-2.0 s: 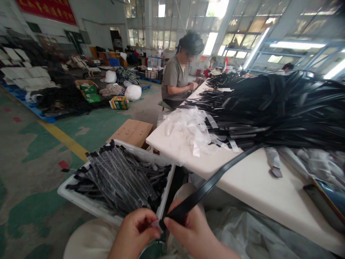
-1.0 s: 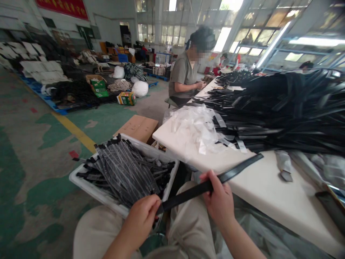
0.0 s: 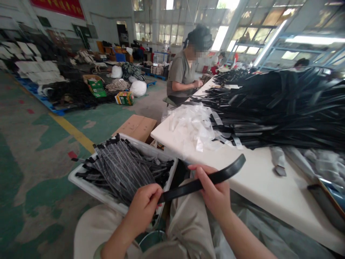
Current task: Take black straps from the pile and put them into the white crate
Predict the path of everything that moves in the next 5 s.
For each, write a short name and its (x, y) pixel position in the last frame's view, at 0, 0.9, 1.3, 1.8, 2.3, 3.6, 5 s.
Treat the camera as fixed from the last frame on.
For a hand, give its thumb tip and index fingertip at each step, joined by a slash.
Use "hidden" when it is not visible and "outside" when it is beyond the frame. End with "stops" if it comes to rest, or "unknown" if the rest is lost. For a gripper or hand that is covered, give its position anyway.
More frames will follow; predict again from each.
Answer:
black strap: (181, 191) (155, 176) (111, 157) (125, 156) hidden hidden hidden
clear plastic sleeve: (160, 199) (153, 179) (111, 156) (120, 150) hidden hidden hidden
left hand: (163, 187)/(159, 204) (153, 172)/(149, 185) (90, 165)/(90, 159) unknown
right hand: (196, 171)/(188, 170) (153, 178)/(157, 178) (105, 141)/(112, 148) (134, 172)/(132, 179) (196, 145)/(189, 137) (190, 165)/(183, 161) (261, 129)/(259, 130)

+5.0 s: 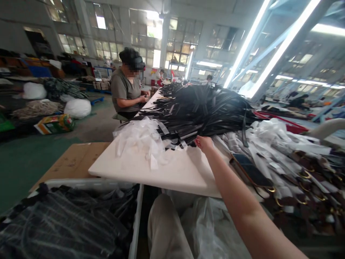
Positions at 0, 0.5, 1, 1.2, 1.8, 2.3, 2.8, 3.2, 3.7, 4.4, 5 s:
black strap: (186, 137) (187, 136) (162, 164) (159, 174) (160, 194) (163, 210) (164, 217) (152, 234) (172, 202) (171, 205) (162, 212)
right hand: (195, 132)/(195, 133) (195, 126)/(195, 128) outside outside (151, 207)/(141, 219) (158, 202)/(148, 207) (165, 198)/(154, 209) (147, 225)/(143, 234) (157, 207)/(155, 210) (163, 203)/(162, 205) (147, 224)/(150, 221)

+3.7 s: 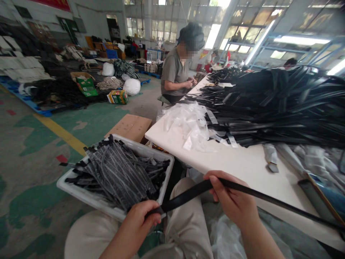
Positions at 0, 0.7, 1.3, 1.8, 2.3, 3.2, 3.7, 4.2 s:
black strap: (221, 182) (223, 183) (212, 185) (190, 184) (173, 185) (107, 166) (118, 170) hidden
clear plastic sleeve: (158, 212) (165, 210) (167, 202) (171, 192) (171, 186) (106, 164) (111, 157) hidden
left hand: (158, 215)/(161, 219) (167, 212)/(169, 219) (167, 202)/(169, 206) (174, 195)/(175, 200) (174, 190)/(175, 195) (76, 172)/(74, 160) unknown
right hand: (211, 178)/(204, 180) (224, 177)/(218, 178) (201, 187)/(205, 185) (187, 188)/(189, 188) (182, 178)/(182, 179) (99, 155)/(109, 163) (124, 183)/(125, 192) (193, 147)/(191, 138)

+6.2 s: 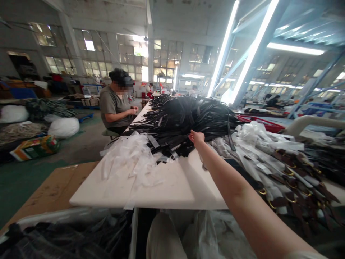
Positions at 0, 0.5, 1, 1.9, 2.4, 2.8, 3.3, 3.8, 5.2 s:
black strap: (186, 119) (179, 120) (160, 172) (148, 188) (149, 190) (149, 190) (150, 190) (149, 192) (152, 251)
right hand: (190, 127)/(191, 127) (183, 130)/(182, 132) outside outside outside outside outside outside (146, 247)/(138, 255)

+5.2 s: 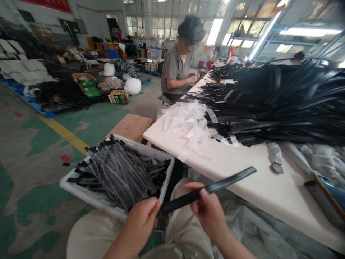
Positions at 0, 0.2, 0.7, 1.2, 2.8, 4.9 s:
black strap: (199, 193) (184, 200) (158, 199) (152, 192) hidden hidden
clear plastic sleeve: (158, 211) (119, 228) (154, 200) (149, 197) hidden hidden
left hand: (161, 201)/(155, 221) (164, 199)/(159, 218) (157, 189)/(150, 208) (154, 186)/(145, 204) (146, 181)/(149, 172) (147, 215)/(147, 218)
right hand: (199, 188)/(187, 187) (192, 188)/(184, 193) (168, 191)/(166, 193) (154, 192)/(154, 190) (197, 153)/(189, 138) (204, 198)/(196, 192)

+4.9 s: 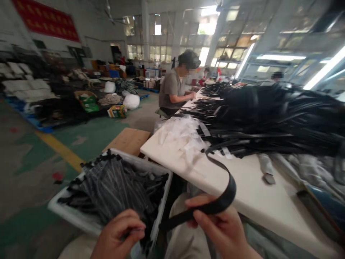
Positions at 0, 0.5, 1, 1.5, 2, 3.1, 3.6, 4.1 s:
black strap: (231, 187) (202, 187) (207, 190) (208, 191) (201, 188) (217, 246) (192, 244) (164, 245)
clear plastic sleeve: (137, 241) (129, 249) (133, 243) (133, 241) (139, 241) (103, 246) (100, 240) (117, 246)
left hand: (142, 235)/(143, 239) (141, 251)/outside (147, 247)/(141, 254) (148, 243)/(142, 251) (147, 243)/(142, 251) (153, 252)/(150, 249) (150, 242)/(149, 242) outside/(165, 241)
right hand: (196, 211)/(190, 206) (163, 222)/(157, 220) (164, 220)/(158, 219) (165, 220)/(158, 219) (161, 225)/(155, 221) (195, 226)/(190, 244) unknown

